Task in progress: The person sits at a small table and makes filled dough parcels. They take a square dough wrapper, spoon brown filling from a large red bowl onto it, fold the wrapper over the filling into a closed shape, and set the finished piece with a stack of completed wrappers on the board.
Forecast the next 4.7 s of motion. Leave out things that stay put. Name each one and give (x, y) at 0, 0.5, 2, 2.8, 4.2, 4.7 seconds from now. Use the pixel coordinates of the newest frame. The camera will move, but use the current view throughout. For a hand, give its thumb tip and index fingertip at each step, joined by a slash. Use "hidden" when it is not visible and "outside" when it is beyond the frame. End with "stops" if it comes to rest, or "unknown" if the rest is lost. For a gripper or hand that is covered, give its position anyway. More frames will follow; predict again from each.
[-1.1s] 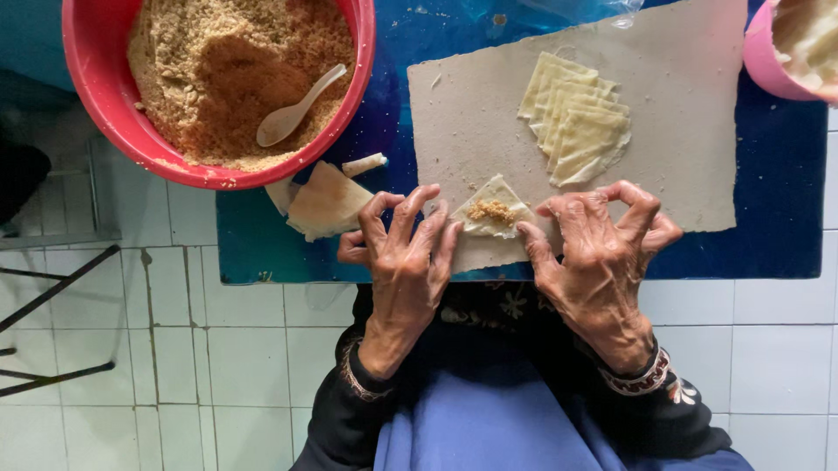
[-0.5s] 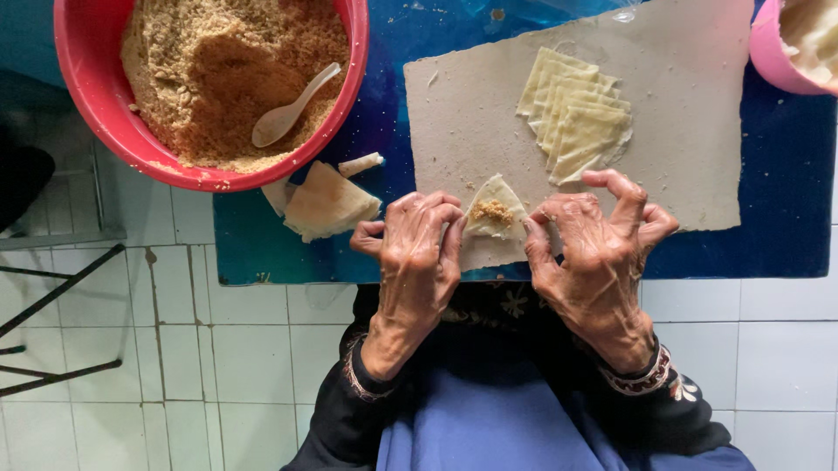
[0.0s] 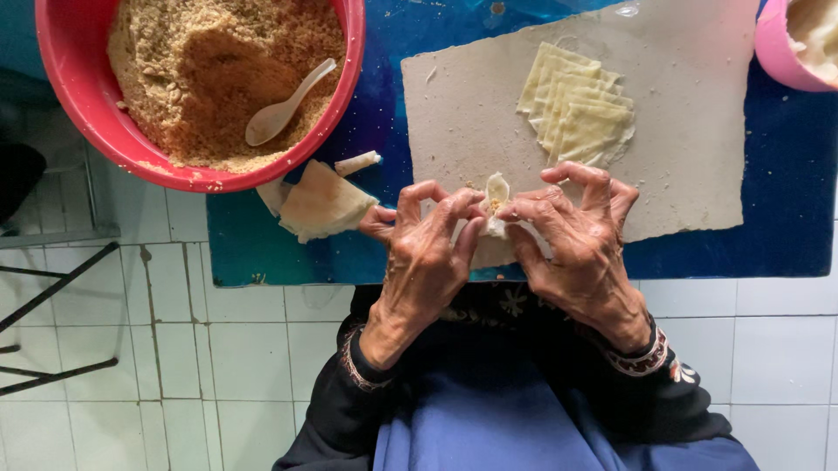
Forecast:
dough wrapper with brown filling: (495, 208) (494, 203) (496, 187) (497, 189) (496, 182) (501, 179)
left hand: (482, 223)/(480, 198) (472, 233)/(481, 224) (487, 208)/(489, 192) (473, 214)/(489, 199) (465, 198)/(486, 183) (467, 195)/(488, 176)
right hand: (510, 228)/(506, 212) (508, 225)/(502, 214) (508, 212)/(507, 187) (507, 204)/(509, 189) (512, 193)/(511, 180) (511, 192)/(513, 180)

